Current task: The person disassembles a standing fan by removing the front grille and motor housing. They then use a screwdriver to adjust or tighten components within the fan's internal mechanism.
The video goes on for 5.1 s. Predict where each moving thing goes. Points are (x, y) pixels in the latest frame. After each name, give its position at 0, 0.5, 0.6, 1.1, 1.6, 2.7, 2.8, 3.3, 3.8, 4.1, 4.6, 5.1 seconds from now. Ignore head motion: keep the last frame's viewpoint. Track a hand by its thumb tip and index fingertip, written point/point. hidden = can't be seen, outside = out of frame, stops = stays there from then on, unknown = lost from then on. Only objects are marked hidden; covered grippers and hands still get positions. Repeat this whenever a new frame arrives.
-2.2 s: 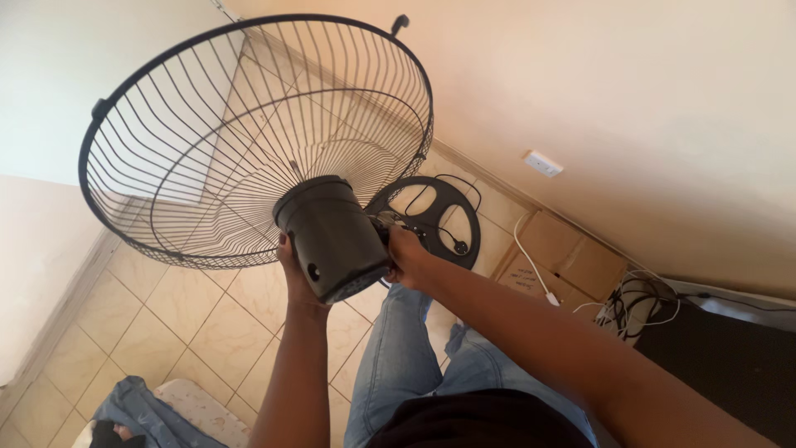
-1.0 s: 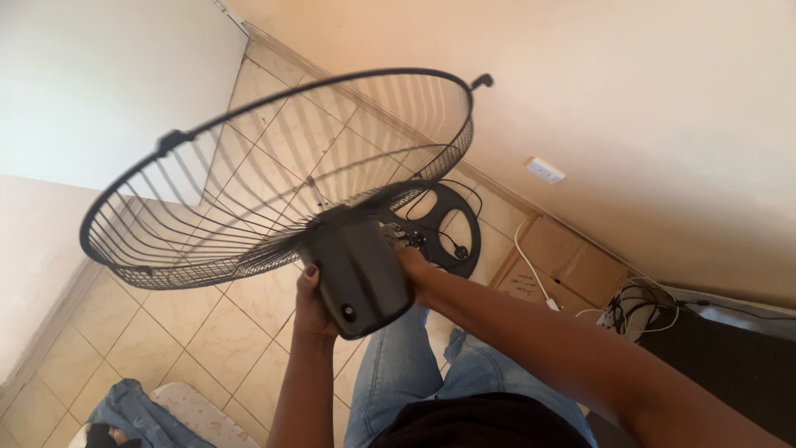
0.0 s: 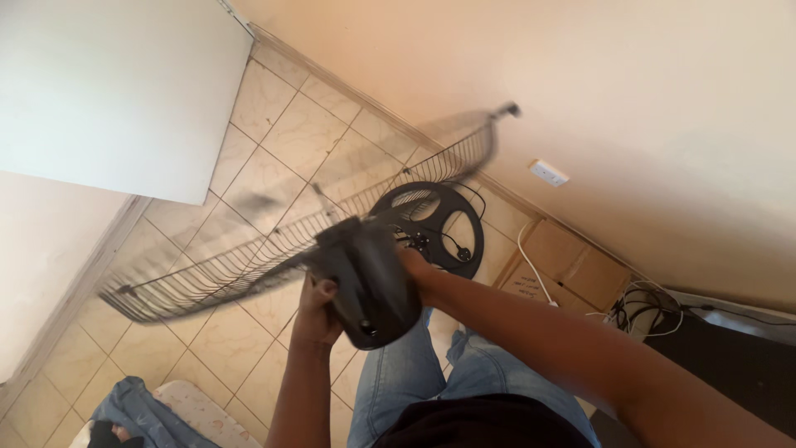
black standing fan with motor housing and wire grille: (354, 253) (339, 237) (335, 233) (331, 218) (335, 208) (321, 206) (320, 208) (314, 210) (308, 215) (315, 217) stops
left hand: (332, 286)/(339, 250) (303, 253)/(328, 238) (298, 253)/(323, 236) (299, 242)/(319, 223) (319, 239)/(343, 217) (327, 245)/(353, 226) (324, 251)/(346, 241) (290, 236)/(331, 213) (271, 243)/(318, 220) (283, 234)/(321, 212) stops
right hand: (385, 248)/(362, 257) (399, 252)/(377, 261) (399, 244)/(381, 261) (412, 226)/(413, 233) (352, 280)/(384, 201) (356, 254)/(358, 189) (357, 255)/(361, 189) (331, 266)/(355, 194) (313, 284)/(353, 198) (405, 191)/(401, 203) (403, 223)/(397, 246) (397, 221)/(399, 237)

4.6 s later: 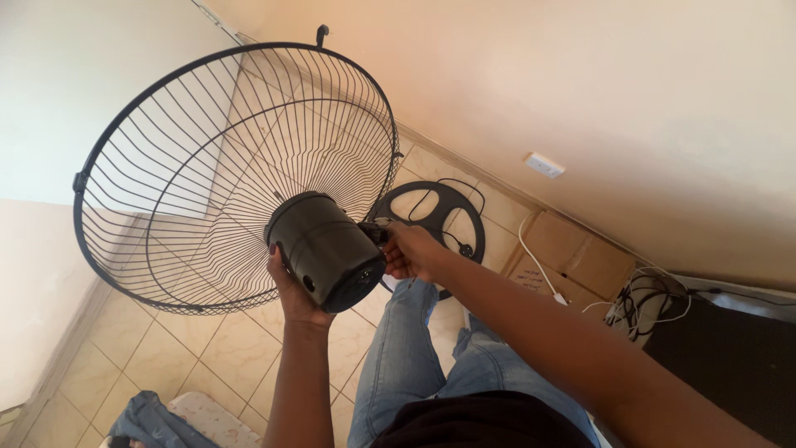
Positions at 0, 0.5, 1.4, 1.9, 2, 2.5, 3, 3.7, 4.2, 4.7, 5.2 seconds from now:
black standing fan with motor housing and wire grille: (306, 227) (305, 227) (297, 245) (297, 256) (296, 257) (298, 246) (305, 239) (313, 219) (313, 208) (283, 207) (283, 205)
left hand: (275, 244)/(310, 224) (273, 244)/(311, 224) (271, 268)/(303, 245) (275, 284)/(303, 260) (273, 286)/(301, 261) (274, 270)/(301, 247) (283, 260)/(305, 241) (294, 239)/(315, 220) (297, 220)/(318, 203) (253, 229)/(284, 208) (248, 228)/(272, 208)
right hand: (389, 228)/(386, 251) (384, 226)/(386, 242) (376, 238)/(366, 254) (374, 247)/(363, 260) (373, 247)/(361, 261) (377, 235)/(367, 254) (380, 238)/(366, 255) (388, 219)/(383, 242) (385, 218)/(370, 227) (370, 217)/(365, 234) (377, 215)/(382, 240)

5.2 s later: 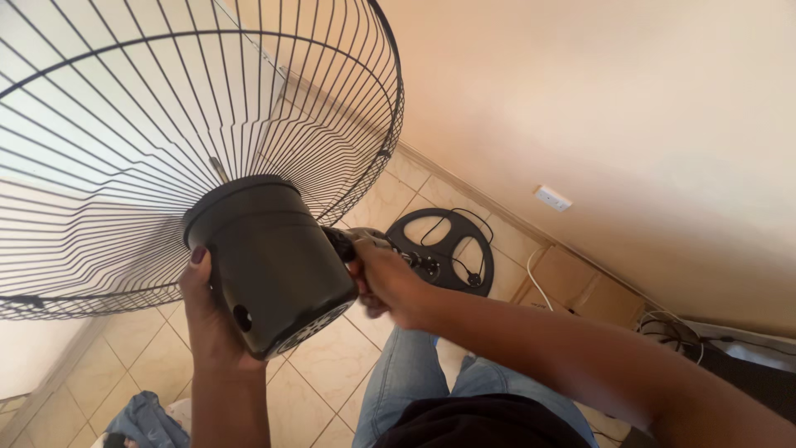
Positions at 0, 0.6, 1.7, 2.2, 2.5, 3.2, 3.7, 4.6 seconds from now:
black standing fan with motor housing and wire grille: (249, 225) (240, 241) (241, 237) (244, 231) (241, 230) (248, 236) (255, 246) (264, 264)
left hand: (199, 253)/(235, 228) (180, 270)/(214, 241) (177, 257)/(244, 234) (171, 257)/(242, 231) (169, 254)/(240, 231) (179, 263)/(241, 241) (188, 273)/(242, 252) (204, 292)/(244, 262)
right hand: (360, 242)/(362, 271) (337, 295)/(341, 251) (342, 295)/(335, 249) (344, 278)/(332, 249) (342, 281)/(334, 247) (356, 284)/(335, 252) (361, 296)/(341, 268) (370, 310)/(341, 279)

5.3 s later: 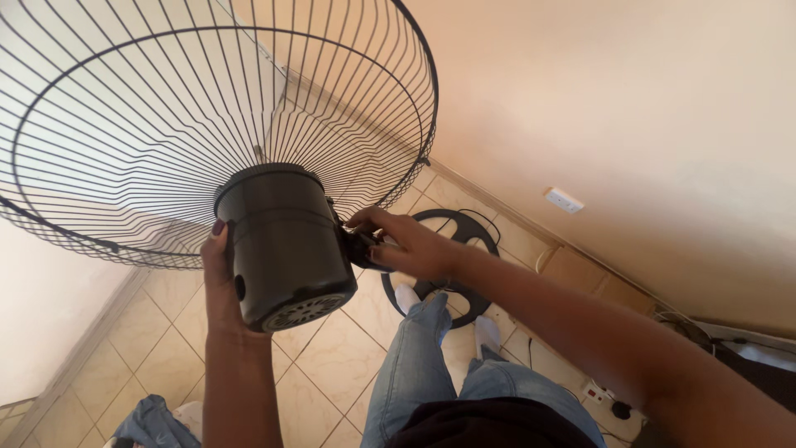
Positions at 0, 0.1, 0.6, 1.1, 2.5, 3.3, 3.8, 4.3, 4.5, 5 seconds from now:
black standing fan with motor housing and wire grille: (274, 205) (272, 208) (284, 197) (289, 178) (307, 206) (310, 199) (312, 197) (318, 191) (322, 187) (325, 187)
left hand: (219, 223)/(252, 207) (220, 229)/(257, 212) (231, 207)/(266, 193) (236, 191)/(260, 175) (267, 217)/(309, 210) (270, 205)/(315, 201) (272, 202)/(319, 202) (277, 192)/(324, 200) (280, 190)/(321, 197) (333, 220)/(291, 209)
right hand: (374, 252)/(346, 222) (372, 258)/(345, 225) (382, 253)/(357, 221) (382, 248)/(364, 216) (384, 257)/(372, 238) (381, 263)/(372, 242) (382, 259)/(371, 235) (382, 252)/(369, 231) (375, 238)/(376, 236) (372, 242)/(371, 249)

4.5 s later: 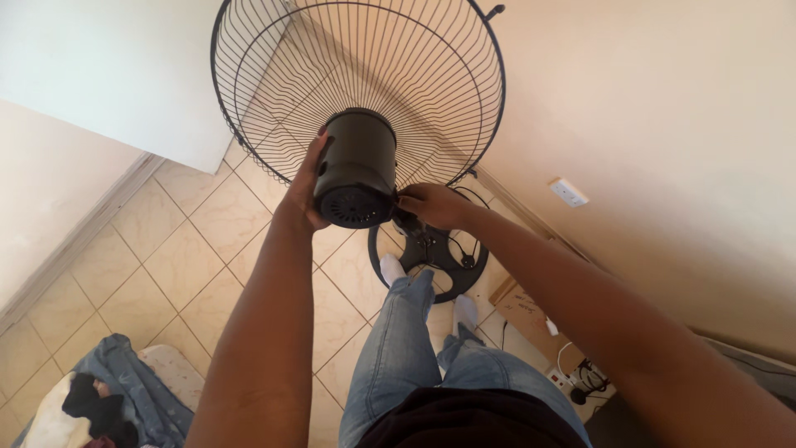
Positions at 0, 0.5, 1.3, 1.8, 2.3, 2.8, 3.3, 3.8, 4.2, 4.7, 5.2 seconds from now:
black standing fan with motor housing and wire grille: (359, 138) (364, 138) (368, 142) (375, 138) (373, 139) (371, 133) (370, 133) (361, 149) (354, 161) (351, 166) (352, 168)
left hand: (323, 130)/(357, 148) (372, 168)/(327, 154) (392, 187)/(316, 172) (393, 184)/(321, 162) (387, 175)/(318, 161) (385, 170)/(316, 157) (378, 171)/(312, 154) (344, 187)/(308, 182) (327, 196)/(303, 197) (323, 203)/(303, 202) (324, 202)/(312, 198)
right hand: (400, 200)/(400, 199) (398, 203)/(393, 211) (402, 209)/(407, 215) (402, 204)/(410, 213) (407, 196)/(406, 210) (402, 199)/(406, 215) (398, 204)/(401, 212) (419, 201)/(413, 200) (399, 228)/(397, 197) (395, 228)/(400, 205) (398, 216)/(405, 200)

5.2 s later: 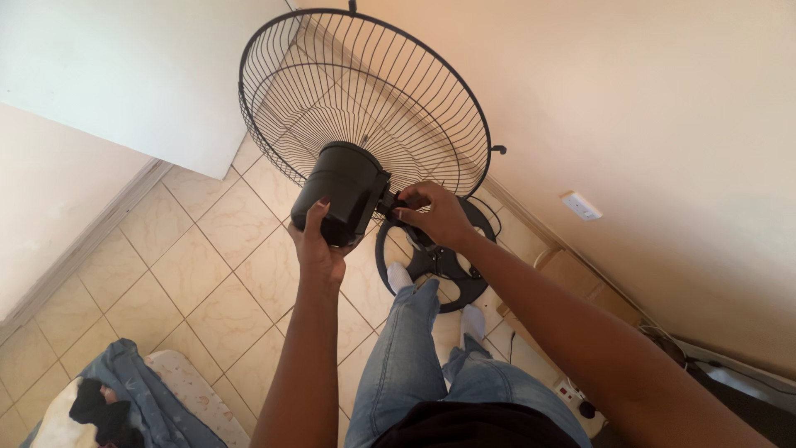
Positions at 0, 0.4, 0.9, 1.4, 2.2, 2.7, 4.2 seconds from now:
black standing fan with motor housing and wire grille: (348, 168) (347, 173) (339, 193) (340, 211) (352, 223) (359, 216) (381, 200)
left hand: (322, 203)/(310, 199) (321, 207)/(310, 207) (308, 230)/(320, 220) (311, 255)/(329, 244) (330, 272)/(352, 256) (328, 258)/(352, 255) (338, 229)/(340, 237)
right hand: (396, 214)/(402, 198) (404, 200)/(405, 187) (426, 187)/(426, 179) (423, 195)/(442, 173) (391, 177)/(396, 130) (394, 177)/(402, 141) (404, 184)/(419, 135)

